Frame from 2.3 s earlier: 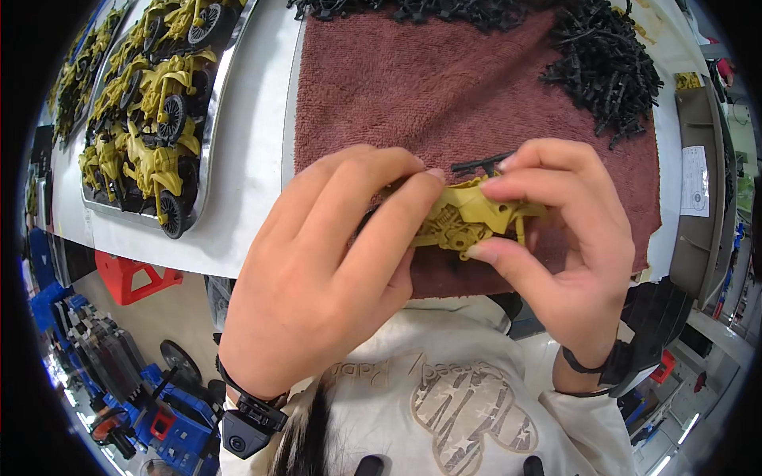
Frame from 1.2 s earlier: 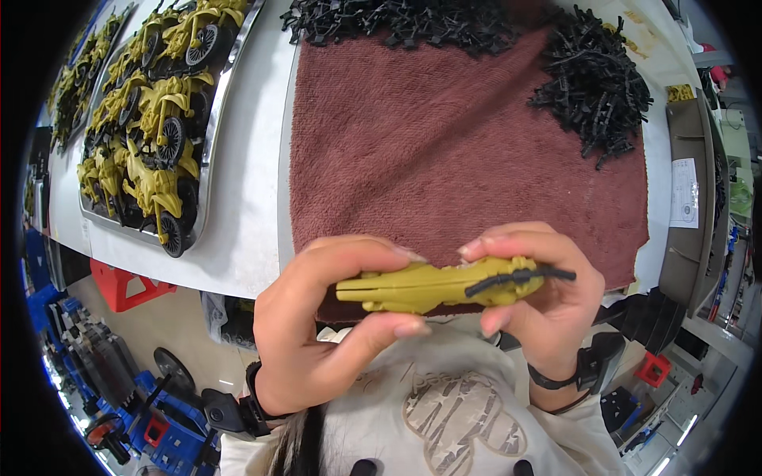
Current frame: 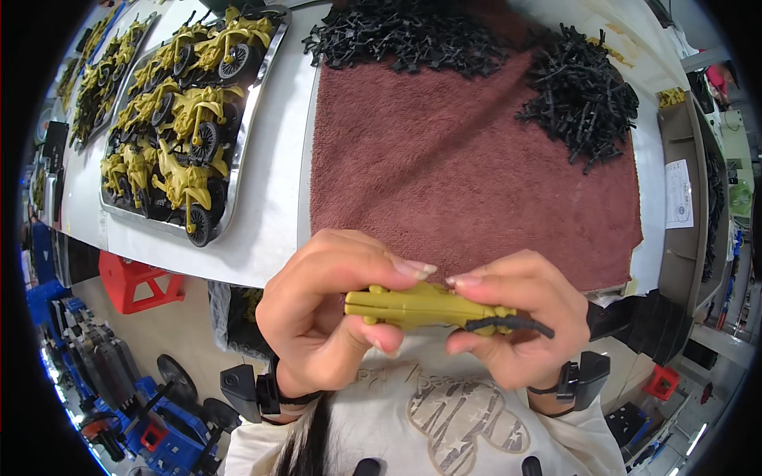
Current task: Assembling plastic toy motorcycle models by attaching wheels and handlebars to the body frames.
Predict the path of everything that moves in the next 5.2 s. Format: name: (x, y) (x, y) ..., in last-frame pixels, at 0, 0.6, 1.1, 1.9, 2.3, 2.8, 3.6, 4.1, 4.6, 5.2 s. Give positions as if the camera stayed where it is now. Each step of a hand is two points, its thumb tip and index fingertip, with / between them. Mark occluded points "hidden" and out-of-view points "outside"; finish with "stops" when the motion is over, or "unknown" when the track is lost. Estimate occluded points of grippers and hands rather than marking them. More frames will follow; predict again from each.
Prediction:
yellow toy motorcycle with black wheels: (435, 307) (488, 282) (475, 305) (468, 332) (471, 345) (470, 345) (485, 309) (498, 312) (478, 323) (460, 329)
left hand: (415, 346)/(398, 264) (444, 348)/(414, 253) (429, 324)/(435, 293) (429, 332)/(444, 317) (468, 368)/(434, 350) (463, 372)/(431, 355) (478, 364)/(449, 315) (451, 333)/(472, 291) (481, 350)/(460, 304) (460, 350)/(459, 326)
right hand: (439, 340)/(459, 279) (460, 323)/(476, 254) (441, 330)/(456, 274) (442, 347)/(455, 296) (459, 364)/(462, 332) (454, 372)/(463, 333) (461, 342)/(495, 279) (474, 343)/(497, 287) (473, 358)/(491, 307) (475, 367)/(476, 334)

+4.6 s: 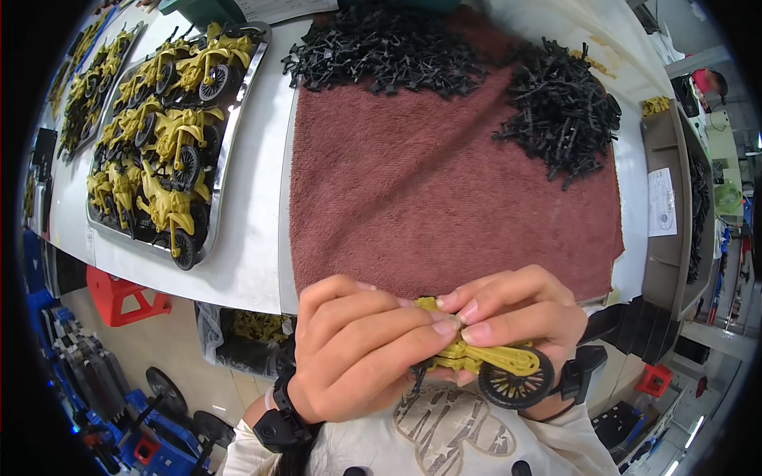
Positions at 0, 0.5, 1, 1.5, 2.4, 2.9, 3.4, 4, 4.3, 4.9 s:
yellow toy motorcycle with black wheels: (452, 345) (436, 351) (447, 323) (441, 351) (446, 368) (394, 299) (419, 314) (426, 314) (421, 315) (429, 308)
left hand: (458, 369)/(434, 328) (437, 370)/(434, 348) (428, 343)/(415, 299) (421, 346)/(424, 319) (438, 364)/(435, 337) (393, 322)/(382, 282) (413, 358)/(396, 291) (415, 341)/(396, 301) (397, 358)/(373, 298) (377, 336)/(376, 289)
right hand: (449, 377)/(463, 332) (452, 385)/(450, 357) (465, 377)/(484, 286) (441, 378)/(461, 329) (438, 426)/(463, 365) (418, 347)/(437, 274) (458, 325)/(464, 286) (439, 342)/(465, 295) (441, 360)/(470, 299) (427, 364)/(455, 290)

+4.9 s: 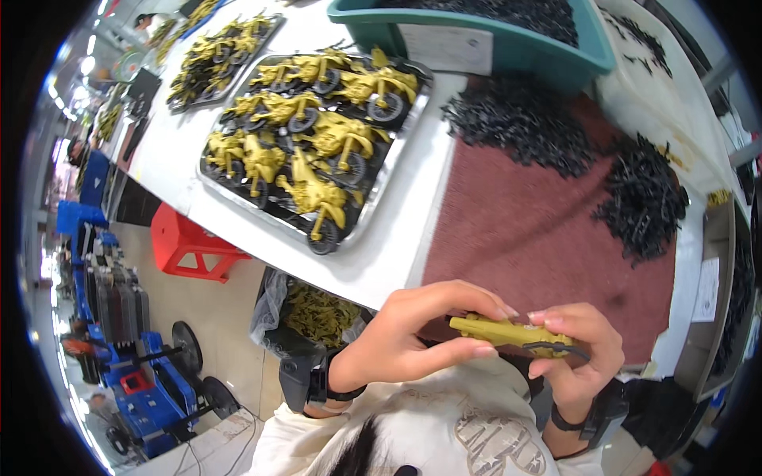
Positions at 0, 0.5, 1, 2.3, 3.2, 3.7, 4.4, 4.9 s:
yellow toy motorcycle with black wheels: (519, 336) (216, 100) (262, 92) (302, 65) stops
left hand: (484, 345)/(496, 309) (181, 95)/(186, 90) (237, 87)/(240, 85) (306, 193)/(309, 155) (447, 320)/(453, 285) (418, 298)/(428, 284) (379, 304)/(388, 310) (406, 291)/(405, 291)
right hand: (513, 375)/(549, 321) (565, 311)/(567, 291) (579, 304)/(569, 293) (679, 232)/(682, 208) (636, 225)/(642, 188) (685, 118)/(670, 98) (660, 103)/(658, 87) (668, 118)/(657, 95)

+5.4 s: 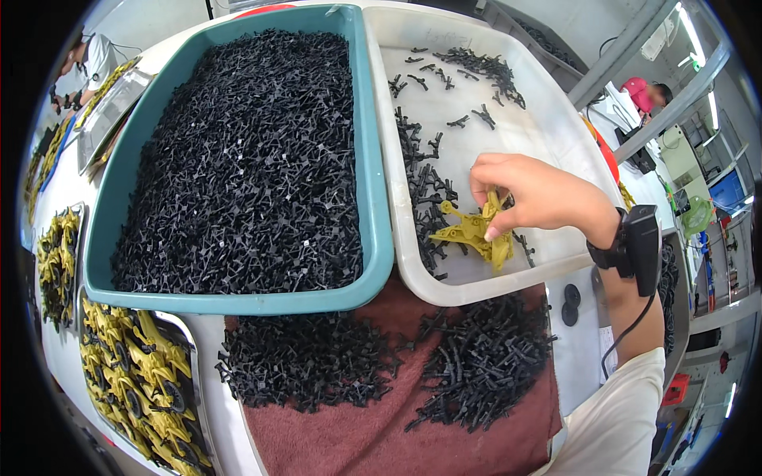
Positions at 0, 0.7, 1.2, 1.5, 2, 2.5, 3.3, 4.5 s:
yellow plastic motorcycle frame piece: (479, 230) (567, 183) (611, 383) (571, 394) (582, 370) (573, 369) (582, 379) (582, 379)
left hand: outside outside outside outside outside/(270, 475) outside outside outside
right hand: (496, 238)/(492, 202) (561, 194)/(578, 179) (607, 386)/(620, 379) (573, 420)/(578, 410) (568, 402)/(584, 380) (566, 379)/(581, 362) (618, 214)/(615, 199) (635, 207)/(644, 199)

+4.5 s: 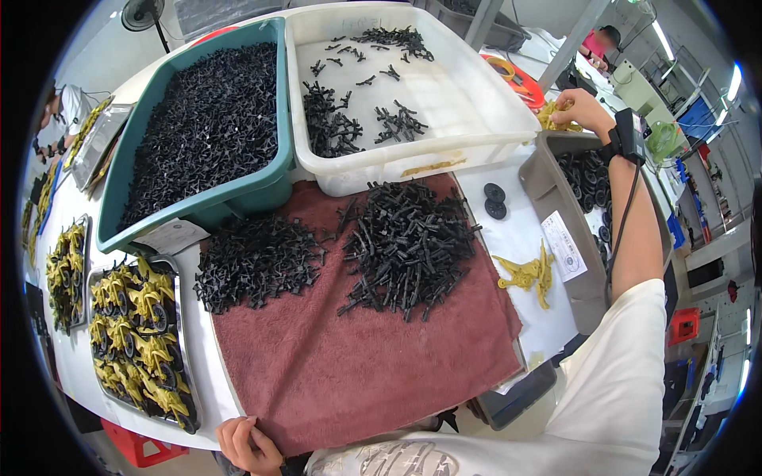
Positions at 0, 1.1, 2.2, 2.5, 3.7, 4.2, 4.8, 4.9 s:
yellow motorcycle body half: (551, 117) (564, 147) (279, 428) (277, 415) (287, 405) stops
yellow motorcycle body half: (555, 112) (562, 114) (409, 368) (354, 377) (360, 387) (367, 385) stops
left hand: (250, 425)/(248, 419) (250, 427)/(247, 418) (294, 436)/(292, 419) (279, 418)/(267, 389) (293, 418)/(283, 391) (266, 354)/(260, 335) (274, 298)/(268, 283) (273, 299)/(267, 285)
right hand: (553, 118)/(562, 109) (590, 180)/(590, 145) (408, 393)/(413, 323) (365, 384)/(350, 354) (366, 380)/(369, 352) (451, 348)/(460, 330) (523, 244)/(522, 222) (494, 208)/(493, 186)

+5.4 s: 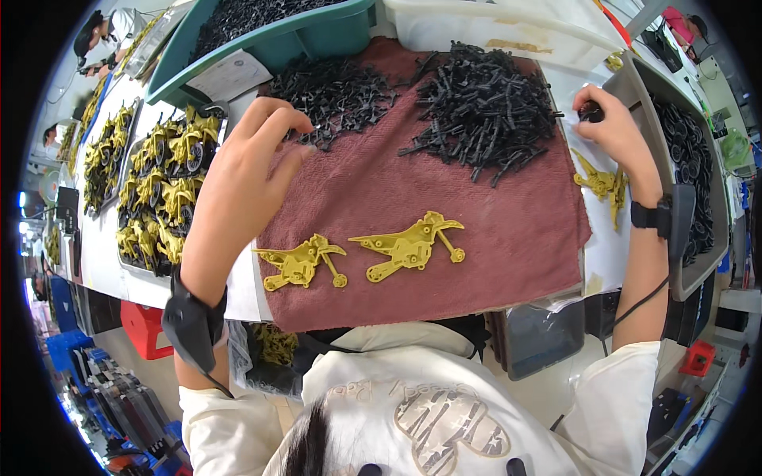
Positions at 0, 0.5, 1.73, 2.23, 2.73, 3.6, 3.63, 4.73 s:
black spoked toy wheel: (589, 109) (433, 264) (372, 278) (375, 274) (370, 277) stops
black spoked toy wheel: (594, 115) (432, 291) (477, 253) (459, 252) (448, 254) stops
handful of black toy wheels: hidden hidden hidden hidden hidden (698, 220) (692, 223) (715, 209)
left hand: (303, 153)/(299, 133) (424, 313)/(414, 274) (373, 302)/(357, 264) (377, 300)/(358, 261) (351, 289)/(343, 254) (362, 291)/(368, 270) (367, 296)/(373, 274) (379, 320)/(384, 299)
right hand: (579, 128)/(581, 109) (432, 298)/(421, 264) (473, 263)/(486, 224) (455, 268)/(469, 227) (660, 243)/(658, 195) (697, 220)/(698, 199) (686, 228)/(687, 203) (708, 195)/(713, 191)

